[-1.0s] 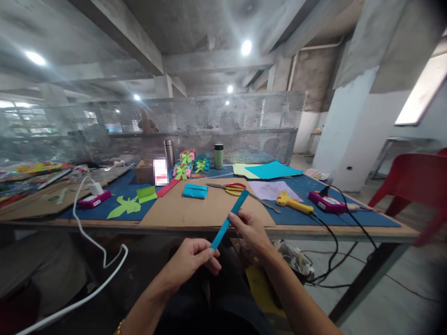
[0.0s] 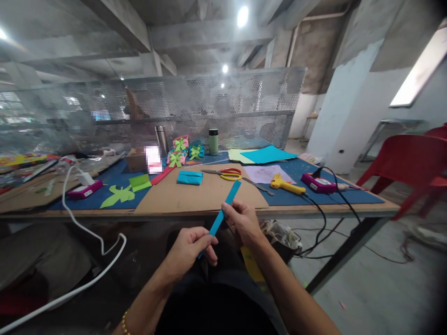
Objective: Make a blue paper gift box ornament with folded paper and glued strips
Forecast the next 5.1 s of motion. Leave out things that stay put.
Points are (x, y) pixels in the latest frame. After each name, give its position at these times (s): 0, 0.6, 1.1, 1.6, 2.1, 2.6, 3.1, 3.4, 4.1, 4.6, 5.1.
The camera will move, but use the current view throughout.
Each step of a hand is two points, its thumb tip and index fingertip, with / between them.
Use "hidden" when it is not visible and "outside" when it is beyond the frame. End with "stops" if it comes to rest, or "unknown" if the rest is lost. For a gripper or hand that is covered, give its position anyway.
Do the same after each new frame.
long blue paper strip: (219, 220) (208, 247) (211, 244) (221, 222) (228, 197) (238, 188) (236, 195) (239, 189) (223, 188) (227, 187) (227, 187)
folded blue paper box: (190, 177) (190, 177) (190, 177) (190, 177) (190, 177) (201, 174) (194, 178) (186, 179) (189, 188) (184, 196) (197, 191)
left hand: (216, 235)/(217, 245) (219, 237)/(218, 250) (219, 242)/(218, 254) (211, 248)/(212, 258) (224, 209)/(217, 214) (210, 177)/(204, 174) (188, 179)/(190, 178) (177, 184)/(184, 183) (189, 196)/(192, 188) (185, 201)/(190, 194) (196, 197)/(202, 190)
right hand: (222, 203)/(229, 216) (221, 207)/(221, 217) (221, 213)/(229, 229) (233, 197)/(237, 213) (235, 184)/(237, 196) (243, 176)/(244, 183) (240, 182)/(242, 188) (245, 178)/(247, 186) (240, 181)/(242, 192) (290, 183)/(288, 189) (268, 181)/(269, 185)

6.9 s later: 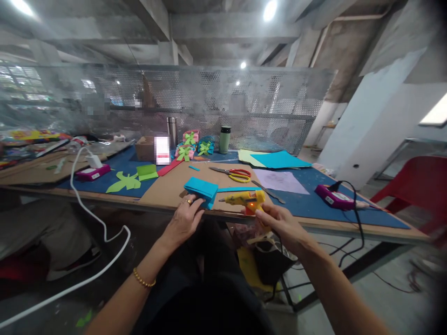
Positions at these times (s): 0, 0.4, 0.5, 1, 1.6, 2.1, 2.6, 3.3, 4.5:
yellow hot glue gun: (248, 199) (235, 205) (233, 206) (233, 205) (233, 204) (230, 203) (229, 203) (231, 203) (259, 191)
right hand: (254, 211)/(251, 218) (249, 211)/(241, 216) (248, 209)/(240, 219) (242, 208)/(239, 220) (242, 208)/(240, 221) (240, 207)/(240, 220) (237, 207)/(238, 219) (235, 207)/(234, 216) (265, 199)/(254, 210)

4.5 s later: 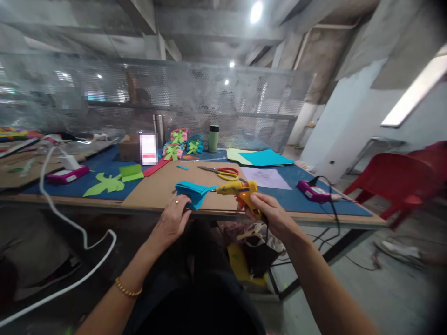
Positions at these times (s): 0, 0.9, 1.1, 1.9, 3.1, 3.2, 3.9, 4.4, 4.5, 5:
long blue paper strip: (215, 188) (215, 188) (223, 188) (221, 210) (201, 205) (201, 205) (196, 205) stops
yellow hot glue gun: (240, 189) (271, 182) stops
right hand: (248, 195)/(239, 207) (244, 179)/(242, 177) (220, 189)/(216, 186) (234, 213)/(220, 204) (207, 209)/(200, 202) (206, 210)/(199, 203) (203, 214)/(196, 208) stops

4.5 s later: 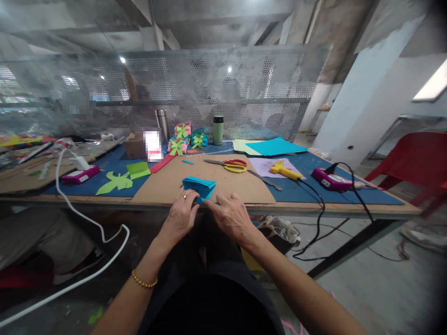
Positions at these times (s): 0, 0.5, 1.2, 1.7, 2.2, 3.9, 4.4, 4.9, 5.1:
long blue paper strip: (202, 200) (202, 201) (201, 201) (204, 203) hidden (235, 214) (235, 211) (209, 194) (208, 195)
left hand: (197, 204)/(201, 197) (197, 204)/(201, 197) (197, 205)/(202, 197) (197, 204)/(204, 198) (198, 204)/(205, 200) (199, 199)/(203, 199) (200, 198)/(203, 198) (202, 191)/(203, 192) (201, 192)/(202, 192)
right hand: (212, 207)/(204, 203) (213, 207)/(204, 203) (213, 206)/(205, 203) (214, 206)/(205, 203) (214, 208)/(204, 202) (235, 180)/(236, 187) (225, 190)/(221, 191) (217, 197)/(216, 196) (216, 195)/(214, 197)

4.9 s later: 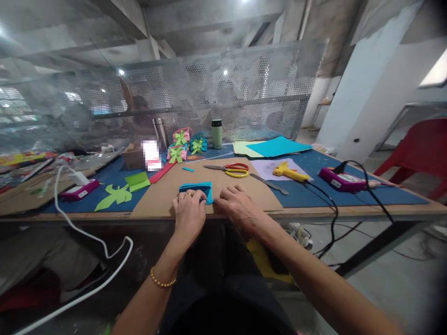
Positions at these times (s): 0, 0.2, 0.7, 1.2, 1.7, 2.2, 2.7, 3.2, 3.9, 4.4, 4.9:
long blue paper strip: (211, 203) (209, 203) (261, 202) stops

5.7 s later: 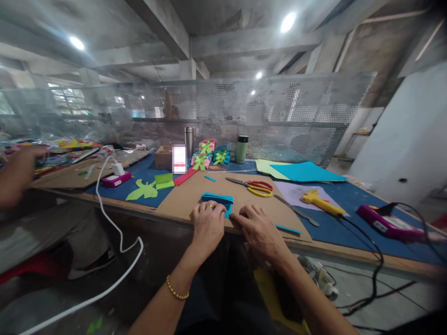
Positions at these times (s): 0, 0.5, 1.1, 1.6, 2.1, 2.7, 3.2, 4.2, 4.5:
long blue paper strip: (285, 229) (283, 229) (288, 223) (268, 165) (281, 185) (269, 263) (240, 285) (216, 278) (219, 281)
folded blue paper box: (218, 202) (217, 201) (219, 203) (228, 218) (243, 234) (239, 255) (238, 243) (236, 235) (236, 238)
left hand: (223, 212)/(225, 212) (222, 213)/(223, 205) (223, 214)/(225, 210) (228, 194)/(227, 199) (245, 216)/(244, 220) (240, 219)/(234, 229) (235, 217)/(231, 229) (235, 211)/(229, 224) (235, 210)/(228, 223)
right hand: (240, 221)/(230, 217) (239, 221)/(231, 216) (241, 213)/(238, 215) (290, 210)/(286, 199) (250, 209)/(256, 220) (249, 223)/(242, 220) (243, 237)/(232, 223) (235, 269)/(218, 252) (235, 277)/(218, 264)

